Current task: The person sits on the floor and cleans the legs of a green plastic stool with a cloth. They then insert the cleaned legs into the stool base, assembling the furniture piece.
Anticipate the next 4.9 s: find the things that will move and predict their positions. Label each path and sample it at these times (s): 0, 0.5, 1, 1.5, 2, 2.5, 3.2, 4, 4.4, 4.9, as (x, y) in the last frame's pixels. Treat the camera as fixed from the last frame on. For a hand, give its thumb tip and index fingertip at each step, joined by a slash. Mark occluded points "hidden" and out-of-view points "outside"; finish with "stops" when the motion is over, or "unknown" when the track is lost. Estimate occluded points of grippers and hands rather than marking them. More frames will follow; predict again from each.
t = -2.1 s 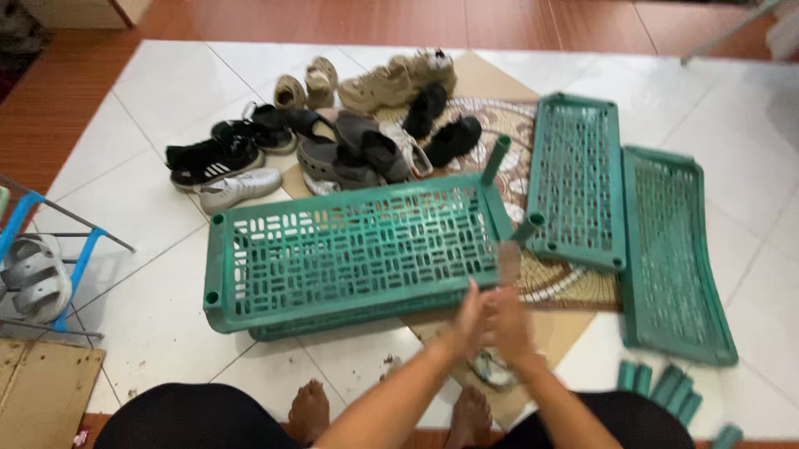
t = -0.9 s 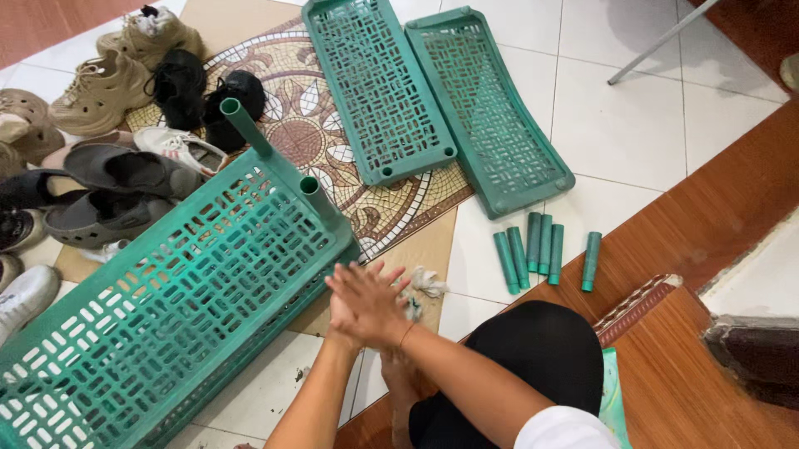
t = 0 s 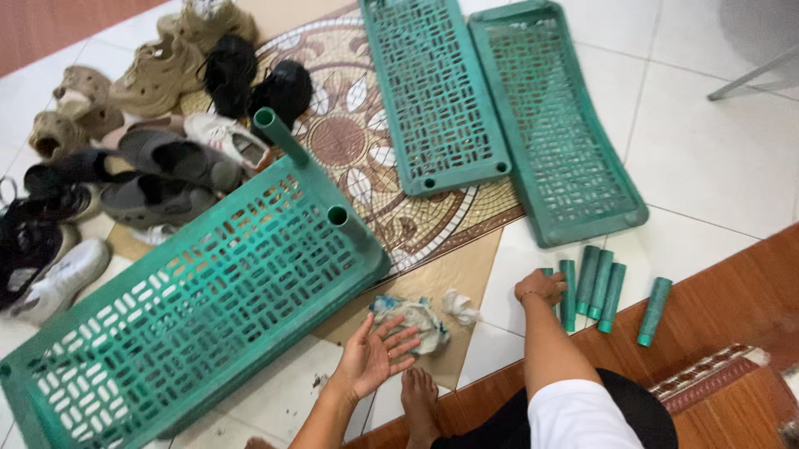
green plastic leg tube: (547, 279) (453, 305) (330, 386) outside outside outside outside outside outside outside
blue-stained white cloth: (412, 323) (412, 323) (404, 339) (404, 327) (308, 342) (174, 439) (211, 435) (280, 363) (261, 420) (236, 405)
left hand: (369, 314)/(405, 318) (377, 337)/(393, 335) (368, 372)/(364, 369) (335, 406)/(330, 399) (267, 428)/(270, 416) (210, 433)/(239, 422) outside/(173, 448) (241, 440)/(272, 425) (286, 429)/(282, 416) (240, 422)/(281, 405)
right hand: (528, 285)/(534, 282) (455, 272)/(467, 256) (370, 312)/(373, 310) (394, 326)/(374, 284) (329, 359)/(331, 348) (202, 427)/(189, 410) (222, 402)/(225, 380) (282, 330)/(283, 339) (265, 399)/(268, 402) (248, 400)/(254, 411)

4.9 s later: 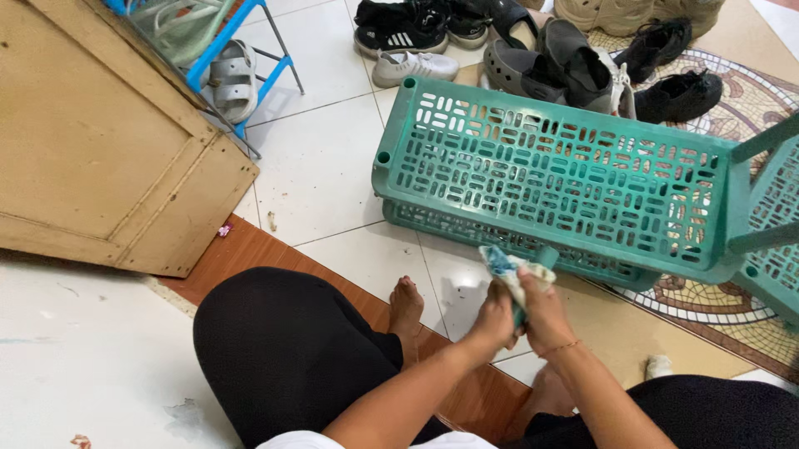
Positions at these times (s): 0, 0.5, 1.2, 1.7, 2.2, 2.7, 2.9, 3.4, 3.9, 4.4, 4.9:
green plastic leg tube: (529, 289) (492, 275) (473, 276) (465, 275) (436, 269) (459, 284) (460, 283) (468, 272) stops
blue-stained white cloth: (513, 271) (493, 298) (505, 355) (508, 347) (539, 337) (498, 329) (499, 320) (531, 296) (561, 292) (516, 302) (512, 305)
left hand: (503, 282)/(519, 299) (478, 259)/(481, 263) (477, 247)/(493, 258) (457, 235)/(468, 242) (411, 227)/(417, 234) (442, 241)/(447, 248) (440, 239)/(449, 248) (470, 248)/(473, 267) (460, 240)/(457, 261) (474, 251)/(469, 264) (476, 251)/(470, 266)
right hand: (521, 276)/(509, 285) (497, 310)/(511, 287) (489, 324)/(476, 314) (480, 327)/(478, 306) (531, 321)/(544, 307) (492, 317)/(496, 312) (484, 318)/(504, 311) (514, 320)/(505, 284) (560, 286)/(567, 277) (512, 310)/(509, 292) (505, 316)/(507, 297)

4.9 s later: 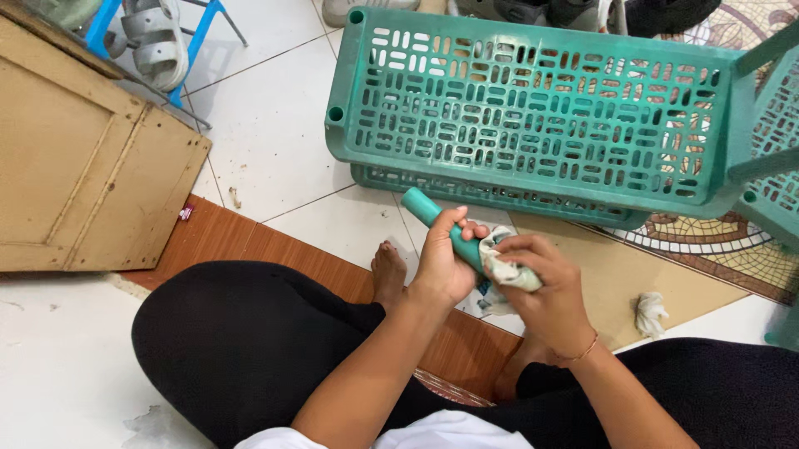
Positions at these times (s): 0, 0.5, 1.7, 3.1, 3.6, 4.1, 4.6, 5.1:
green plastic leg tube: (452, 234) (451, 234) (451, 241) (467, 244) (457, 242) (465, 249) (460, 253) (478, 257)
blue-stained white cloth: (504, 267) (499, 266) (537, 270) (498, 339) (532, 335) (531, 281) (542, 276) (507, 356)
left hand: (463, 209)/(458, 225) (459, 210)/(455, 229) (455, 222)/(468, 242) (459, 211)/(450, 229) (424, 194)/(418, 214) (441, 203)/(433, 222) (456, 216)/(452, 233) (454, 227)/(448, 239)
right hand: (497, 279)/(497, 259) (494, 289)/(497, 268) (486, 274)/(490, 239) (476, 305)/(472, 253) (507, 322)/(494, 241) (561, 229)/(523, 228) (492, 276)/(493, 231) (489, 323)/(477, 270)

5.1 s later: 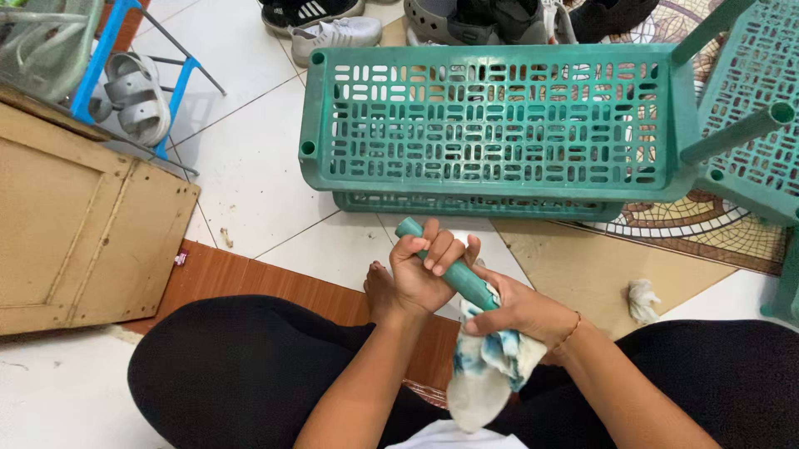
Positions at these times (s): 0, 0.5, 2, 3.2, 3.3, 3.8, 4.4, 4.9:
green plastic leg tube: (449, 266) (426, 271) (468, 238) (473, 284) (487, 294) (462, 277) (514, 289) outside
blue-stained white cloth: (491, 359) (494, 320) (555, 254) (493, 225) (501, 231) (543, 274) (611, 281) (611, 281)
left hand: (423, 240)/(420, 252) (397, 235)/(395, 248) (455, 233)/(477, 253) (483, 257)/(498, 274) (491, 268)/(498, 295) (479, 284)/(479, 281) (533, 294)/(538, 284) outside
right hand: (468, 329)/(456, 279) (486, 302)/(469, 257) (590, 223)/(584, 202) (481, 251)/(465, 231) (485, 244)/(478, 245) (556, 238)/(558, 246) (604, 234)/(638, 224) outside

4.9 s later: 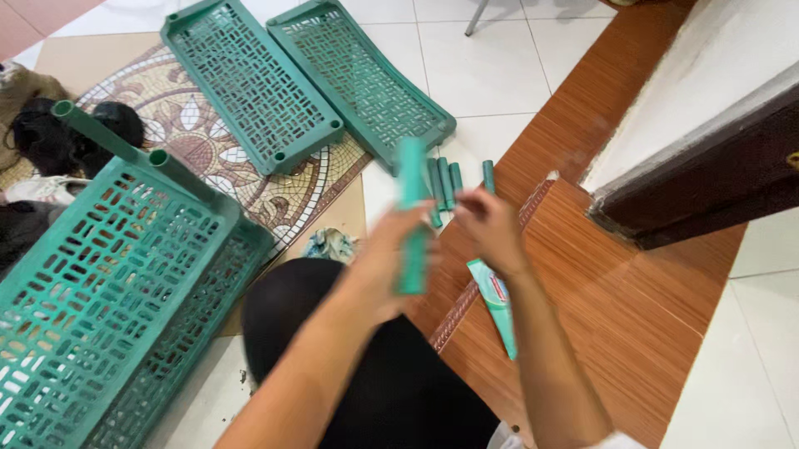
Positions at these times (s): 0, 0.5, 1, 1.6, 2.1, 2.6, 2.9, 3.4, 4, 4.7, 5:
green plastic leg tube: (412, 217) (500, 250) (507, 280) (511, 291) (513, 294) (511, 297) (515, 312) (513, 322) (514, 260) (380, 199) (203, 288)
green wet wipes pack: (496, 306) (515, 299) (508, 294) (507, 297) (505, 300) (504, 303) (509, 303) (507, 305) (505, 306) (499, 324) hidden
clean white wet wipe: hidden hidden hidden hidden hidden hidden hidden (576, 294) (642, 245) (456, 140) (128, 245)
left hand: (418, 215)/(427, 212) (498, 274)/(484, 265) (504, 300)/(499, 284) (506, 307)/(498, 300) (510, 311)/(503, 302) (510, 314)/(504, 304) (499, 325)/(503, 298) (492, 328)/(504, 316) (516, 286)/(518, 278) (392, 210)/(396, 202) (207, 272)/(205, 232)
right hand: (456, 209)/(455, 198) (524, 298)/(530, 307) (512, 303)/(516, 297) (509, 304)/(512, 297) (510, 309)/(510, 299) (508, 316)/(512, 305) (521, 317)/(517, 309) (623, 280)/(620, 278) (714, 219)/(690, 222) (477, 138)/(466, 127) (158, 296)/(123, 288)

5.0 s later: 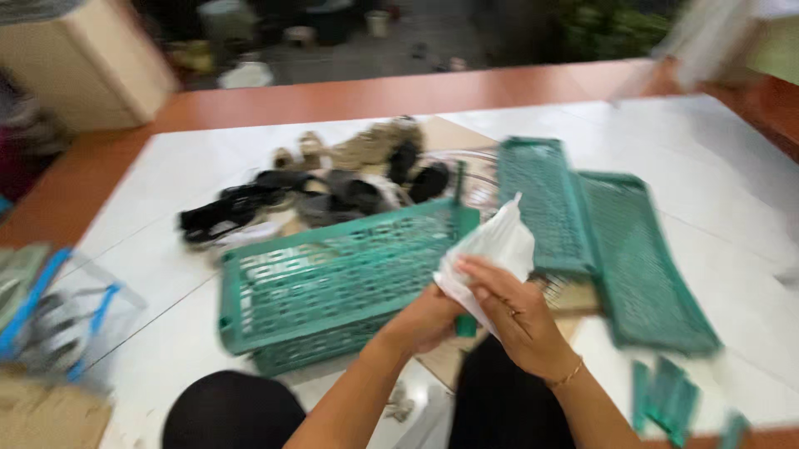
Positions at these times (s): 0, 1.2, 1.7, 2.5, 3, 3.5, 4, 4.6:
green plastic leg tube: (467, 306) (408, 292) (392, 292) (401, 320) (407, 303) (394, 265) (344, 300) (341, 307)
clean white wet wipe: (492, 259) (407, 254) (435, 232) (395, 282) (395, 274) (398, 287) (375, 322) (377, 323)
left hand: (483, 299)/(490, 276) (417, 306)/(421, 300) (410, 323)/(406, 311) (405, 327)/(404, 332) (421, 329)/(409, 304) (352, 273)/(346, 280) (344, 286)/(351, 273) (315, 266)/(331, 265)
right hand: (482, 294)/(467, 276) (406, 230)/(394, 235) (455, 208)/(436, 211) (392, 275)/(389, 274) (398, 257)/(394, 260) (390, 289)/(394, 284) (366, 341)/(364, 331) (374, 341)/(370, 318)

